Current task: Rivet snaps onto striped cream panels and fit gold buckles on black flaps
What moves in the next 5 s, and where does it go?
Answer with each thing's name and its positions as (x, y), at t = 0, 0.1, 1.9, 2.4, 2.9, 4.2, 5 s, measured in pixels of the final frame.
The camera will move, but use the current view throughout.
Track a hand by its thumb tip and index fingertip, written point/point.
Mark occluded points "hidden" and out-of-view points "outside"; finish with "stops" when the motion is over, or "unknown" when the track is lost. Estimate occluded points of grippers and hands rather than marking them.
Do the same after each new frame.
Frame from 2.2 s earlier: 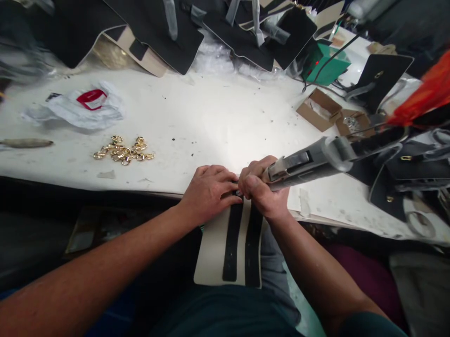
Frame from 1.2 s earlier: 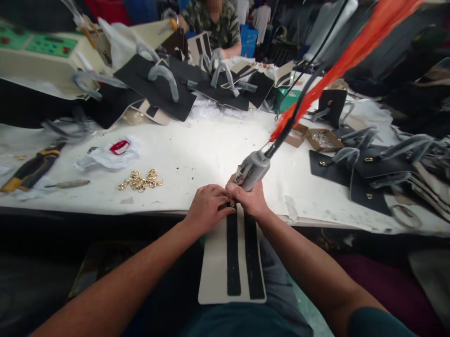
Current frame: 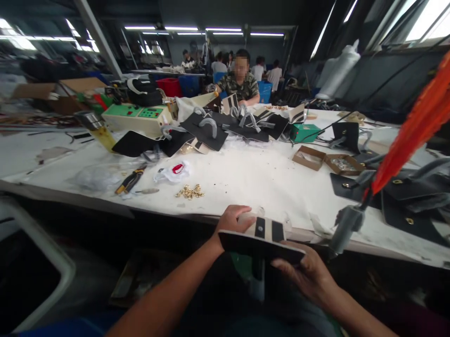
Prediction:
gold buckle: hidden hidden hidden hidden (286, 224) (280, 240) (278, 237)
left hand: (255, 218)/(253, 212) (243, 217)/(248, 215) unknown
right hand: (274, 261)/(267, 260) (271, 255)/(269, 258) (228, 214)/(228, 215) (252, 201)/(255, 206) (291, 224)/(286, 231) (284, 244)/(285, 250) (283, 248)/(277, 240)

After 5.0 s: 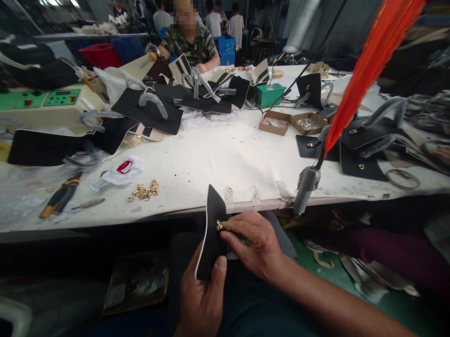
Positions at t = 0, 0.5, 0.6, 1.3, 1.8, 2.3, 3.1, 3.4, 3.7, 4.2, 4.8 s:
striped cream and black bag flap with handle: (212, 232) (208, 245) (213, 249) (231, 240) (228, 226) (230, 228) (233, 237) (233, 237) (235, 236) (232, 236) (231, 211)
gold buckle: (219, 226) (210, 236) (216, 241) (230, 232) hidden hidden hidden hidden hidden hidden hidden
left hand: (221, 257)/(219, 238) (223, 310)/(207, 249) (218, 284)/(210, 255) (225, 242)/(226, 230) (221, 201)/(218, 199) (220, 194)/(219, 191) (219, 194)/(218, 192) (218, 193)/(215, 191) (220, 195)/(219, 178) (222, 196)/(223, 189) (221, 195)/(220, 187)
right hand: (225, 235)/(218, 230) (228, 259)/(213, 236) (234, 259)/(219, 241) (241, 236)/(229, 236) (228, 203)/(231, 207) (228, 192)/(231, 195) (226, 193)/(230, 194) (226, 193)/(230, 193) (226, 193)/(229, 193) (228, 190)/(228, 191) (338, 148)/(333, 154)

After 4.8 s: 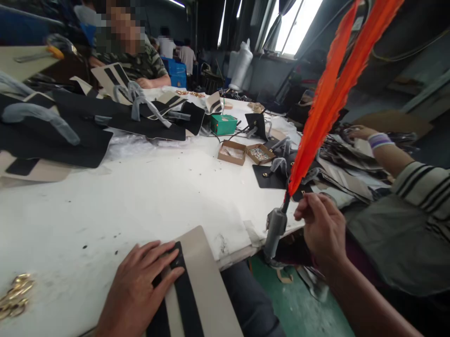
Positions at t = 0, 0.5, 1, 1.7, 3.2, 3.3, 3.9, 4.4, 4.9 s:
striped cream and black bag flap with handle: (197, 295) (193, 273) (190, 273) (191, 270) (192, 276) stops
right hand: (305, 198)/(299, 201) (243, 183)/(241, 183) (246, 181)/(245, 184) (221, 170)/(219, 172) (225, 178)/(222, 179) stops

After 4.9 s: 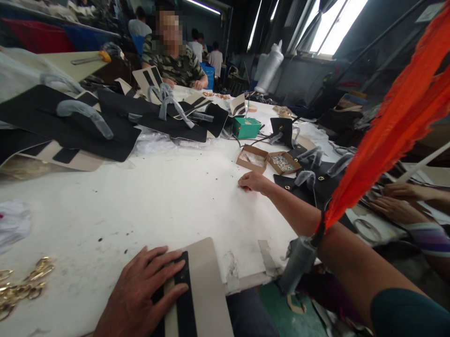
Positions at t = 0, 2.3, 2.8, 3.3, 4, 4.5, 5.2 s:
striped cream and black bag flap with handle: (195, 295) hidden hidden outside outside outside outside
left hand: (182, 287)/(184, 263) (195, 311)/(185, 283) (194, 307)/(185, 282) (188, 289)/(188, 271) (188, 289)/(188, 271) (189, 289)/(188, 269) (188, 284)/(190, 268)

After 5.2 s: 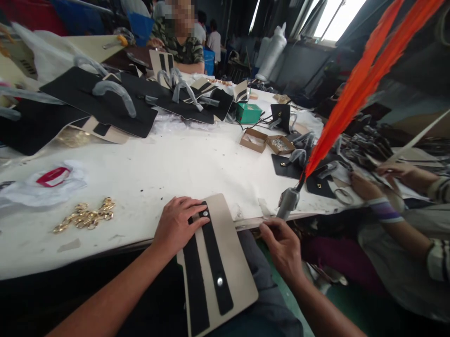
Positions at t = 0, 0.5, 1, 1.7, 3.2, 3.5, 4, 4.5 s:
grey hanging electric screwdriver: (288, 203) (286, 201) (233, 175) (226, 178) (214, 177) (209, 175) (210, 177) (279, 209)
right hand: (264, 223)/(266, 224) (273, 203)/(273, 207) (209, 184)/(217, 193) (204, 187)/(214, 194) (194, 196)/(209, 198) (192, 196)/(207, 198) (189, 198)/(204, 201) (268, 212)/(267, 213)

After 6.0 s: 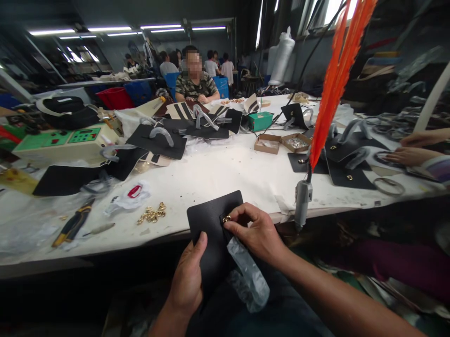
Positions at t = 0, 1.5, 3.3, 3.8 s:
striped cream and black bag flap with handle: (219, 243) (232, 239) (279, 215) (428, 149)
gold buckle: (226, 219) (235, 247) hidden (416, 149)
left hand: (205, 230)/(208, 222) (220, 229)/(224, 224) unknown
right hand: (225, 224)/(229, 224) (252, 211)/(256, 203) (296, 247)/(284, 237) outside/(444, 133)

